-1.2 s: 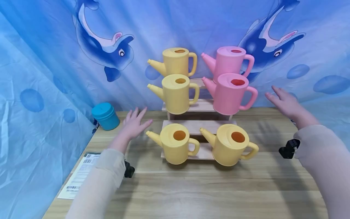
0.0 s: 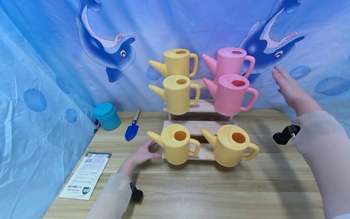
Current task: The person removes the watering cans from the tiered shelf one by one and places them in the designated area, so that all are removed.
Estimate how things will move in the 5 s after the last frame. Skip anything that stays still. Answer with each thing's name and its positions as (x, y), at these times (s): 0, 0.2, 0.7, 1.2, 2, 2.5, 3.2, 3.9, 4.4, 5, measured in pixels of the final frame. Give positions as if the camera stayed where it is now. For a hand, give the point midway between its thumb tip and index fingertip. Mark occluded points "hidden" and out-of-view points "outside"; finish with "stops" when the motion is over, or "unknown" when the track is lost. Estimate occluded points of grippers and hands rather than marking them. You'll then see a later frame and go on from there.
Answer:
pink watering can: (231, 63) (231, 63) (231, 63) (230, 62) (247, 64) (271, 77) (260, 110) (252, 117) stops
right hand: (275, 66) (273, 62) (256, 47) (242, 47) (262, 50) (287, 65) (274, 101) (262, 109) (261, 108) (268, 70)

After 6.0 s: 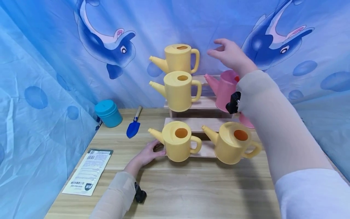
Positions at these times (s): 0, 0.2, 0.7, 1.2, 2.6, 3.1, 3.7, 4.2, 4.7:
yellow watering can: (178, 58) (178, 58) (178, 59) (178, 59) (194, 61) (213, 60) (228, 59) (234, 59) (248, 60)
right hand: (209, 43) (198, 44) (189, 44) (186, 44) (201, 43) (220, 43) (238, 44) (245, 43) (263, 43)

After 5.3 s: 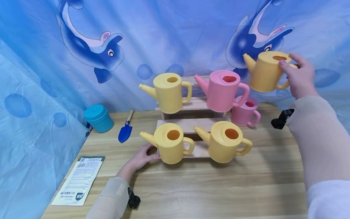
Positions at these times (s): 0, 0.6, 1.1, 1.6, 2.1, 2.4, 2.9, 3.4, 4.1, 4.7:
yellow watering can: (269, 72) (282, 96) (276, 109) (274, 108) (275, 109) stops
pink watering can: (223, 91) (223, 91) (223, 91) (223, 91) (223, 91) (223, 91) (223, 91) (222, 91) (239, 92) (260, 98)
right hand: (286, 57) (296, 87) (288, 103) (284, 105) (285, 103) (276, 87) (247, 75) (236, 79) (254, 79) (279, 88)

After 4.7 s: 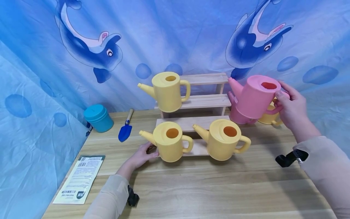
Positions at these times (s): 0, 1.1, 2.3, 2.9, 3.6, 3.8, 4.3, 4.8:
pink watering can: (258, 97) (251, 124) (256, 125) stops
right hand: (277, 86) (264, 117) (260, 102) (236, 89) (202, 83) (197, 83) (186, 79) (173, 76)

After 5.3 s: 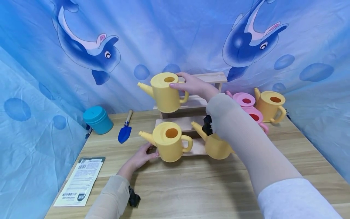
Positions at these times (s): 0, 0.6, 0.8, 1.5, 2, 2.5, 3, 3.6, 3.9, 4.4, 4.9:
yellow watering can: (166, 92) (178, 92) (184, 91) (202, 90) (214, 89) (227, 88) (241, 87) (257, 89) (270, 93) (286, 103) (286, 114)
right hand: (169, 78) (182, 77) (187, 77) (208, 75) (222, 75) (235, 74) (249, 71) (274, 72) (289, 77) (305, 90) (305, 104)

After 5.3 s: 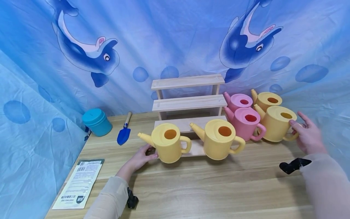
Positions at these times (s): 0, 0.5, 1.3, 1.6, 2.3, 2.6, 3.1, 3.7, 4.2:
right hand: (296, 116) (293, 119) (276, 98) (260, 99) (230, 112) (223, 122) (219, 128) (216, 131) (219, 131)

